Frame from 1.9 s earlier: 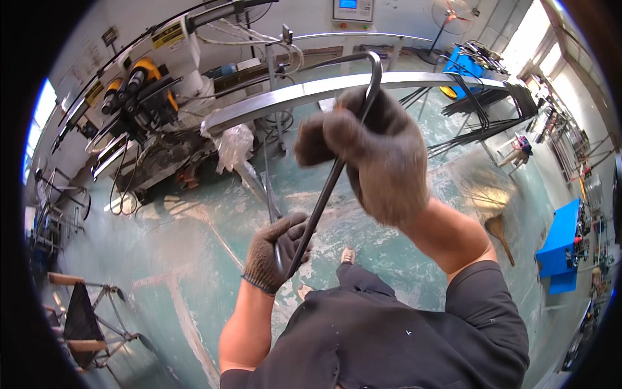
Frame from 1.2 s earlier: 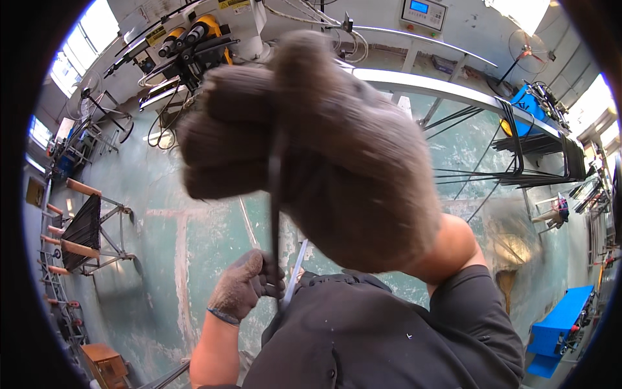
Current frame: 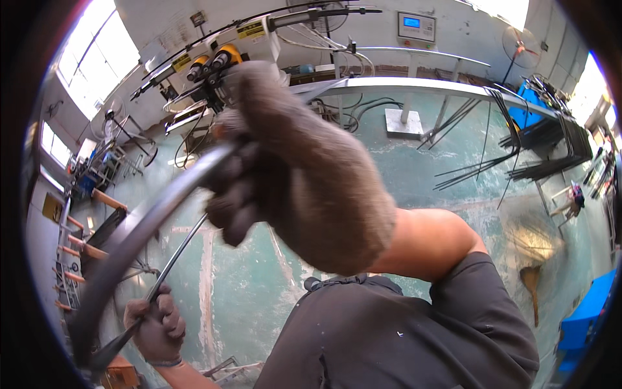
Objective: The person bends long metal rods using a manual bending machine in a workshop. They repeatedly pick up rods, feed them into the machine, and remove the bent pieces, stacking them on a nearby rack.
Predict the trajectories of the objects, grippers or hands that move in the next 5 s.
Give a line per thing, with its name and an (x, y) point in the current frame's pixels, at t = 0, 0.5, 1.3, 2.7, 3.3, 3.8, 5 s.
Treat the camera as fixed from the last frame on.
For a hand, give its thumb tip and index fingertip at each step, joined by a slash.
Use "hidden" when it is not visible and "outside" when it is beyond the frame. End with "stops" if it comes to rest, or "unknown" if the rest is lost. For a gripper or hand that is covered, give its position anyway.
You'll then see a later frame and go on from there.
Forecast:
single U-shaped black metal tube: (89, 316) (163, 348) (359, 84) (368, 78) (372, 76) (366, 77) (409, 146)
left hand: (139, 296)/(162, 286) (111, 345)/(114, 336) (298, 75)/(296, 72) (317, 63)/(312, 61) (318, 61)/(312, 60) (318, 64)/(313, 64) (347, 144)/(349, 138)
right hand: (279, 43)/(221, 145) (129, 268)/(159, 305) (404, 37)/(405, 41) (409, 60)/(407, 65) (411, 60)/(410, 64) (409, 61)/(408, 65) (451, 132)/(447, 134)

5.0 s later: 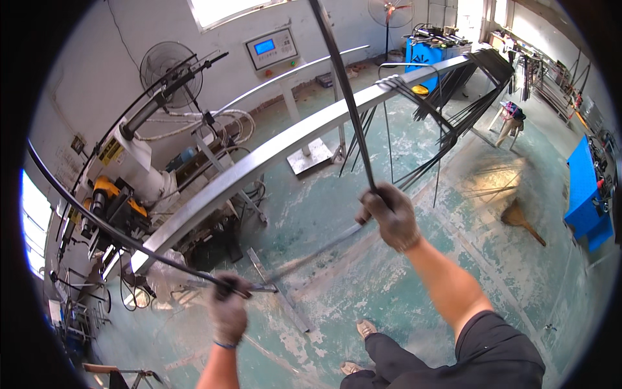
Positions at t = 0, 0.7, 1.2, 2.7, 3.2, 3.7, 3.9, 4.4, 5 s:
single U-shaped black metal tube: (316, 254) (536, 222) (518, 113) hidden hidden hidden hidden hidden hidden
left hand: (241, 285)/(238, 280) (363, 304)/(363, 292) (322, 319)/(321, 315) outside unknown
right hand: (368, 196)/(363, 200) (548, 120)/(525, 125) (468, 25)/(465, 43) (195, 328)/(197, 328) (128, 380)/(129, 375) outside/(119, 387) outside outside outside

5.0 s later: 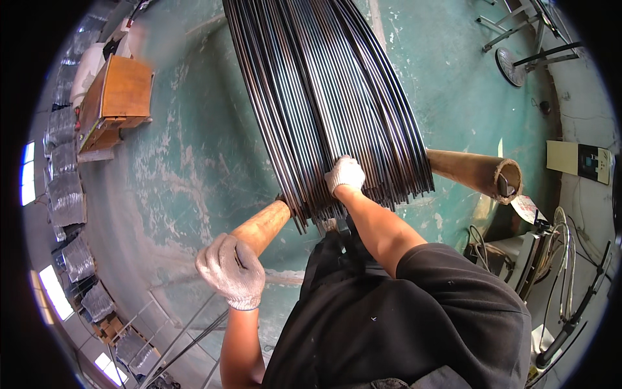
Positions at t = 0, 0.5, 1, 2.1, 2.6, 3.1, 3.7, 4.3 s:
bundle of black metal tubes: hidden (330, 84) (327, 81) (379, 317) (421, 386) outside (478, 387) (480, 384)
left hand: (235, 243)/(234, 239) (236, 242)/(234, 237) (237, 243)/(234, 241) (374, 255)/(377, 252) (449, 374)/(450, 371) (492, 371)/(500, 364) (526, 337)/(524, 336) (526, 337)/(524, 336)
right hand: (333, 172)/(345, 166) (342, 168)/(344, 165) (348, 180)/(363, 168) (386, 371)/(388, 369) outside outside outside outside

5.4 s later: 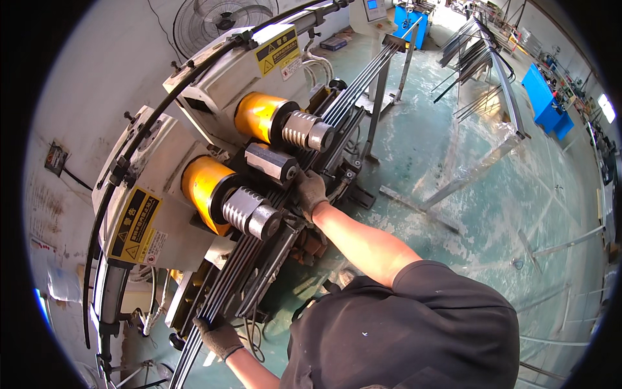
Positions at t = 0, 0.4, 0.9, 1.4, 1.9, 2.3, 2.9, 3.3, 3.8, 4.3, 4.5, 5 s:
bundle of black metal tubes: (284, 193) (285, 197) (267, 235) (198, 312) (189, 337) (182, 332) (278, 194) (278, 194) (278, 194) (273, 190) (278, 186) (286, 173)
left hand: (191, 320)/(197, 308) (190, 333)/(190, 322) (198, 330)/(198, 319) outside/(177, 382) outside/(168, 388) outside (241, 356)/(247, 346) (234, 343)/(242, 334) (204, 360)/(210, 347) (176, 357)/(178, 342) (142, 360)/(132, 350) unknown
right hand: (295, 168)/(291, 176) (300, 159)/(292, 168) (305, 167)/(295, 167) (359, 222)/(359, 224) (362, 255)/(363, 255) (361, 267)/(365, 272) (351, 245)/(357, 245) (386, 268)/(393, 270) (377, 151)/(381, 148) (315, 103)/(326, 83) (322, 82)/(338, 59) outside

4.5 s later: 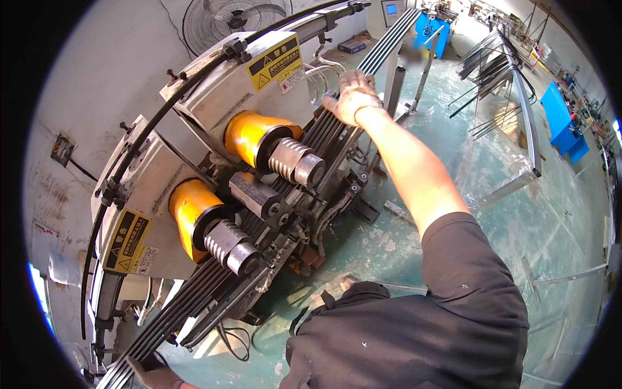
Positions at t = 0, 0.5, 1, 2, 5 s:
bundle of black metal tubes: (262, 219) (264, 216) (273, 217) (265, 224) (335, 358)
right hand: (326, 98)/(346, 71) (328, 2)/outside unknown

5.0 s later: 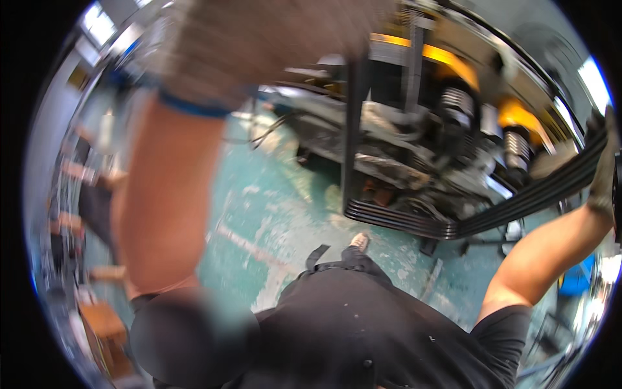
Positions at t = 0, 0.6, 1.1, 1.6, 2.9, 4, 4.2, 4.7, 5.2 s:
bundle of black metal tubes: (398, 220) (177, 324) (148, 347) (134, 355) (130, 327) (126, 335) (128, 336) (126, 334) (124, 332)
left hand: outside (144, 315)/(142, 314) (142, 364)/(143, 365) (134, 370)/(136, 371) (126, 342)/(127, 341) stops
right hand: (575, 110)/(575, 115) (172, 256)/(177, 251) (130, 313)/(132, 309) (119, 333)/(122, 331) (134, 317)/(135, 314) (126, 322)/(126, 320) stops

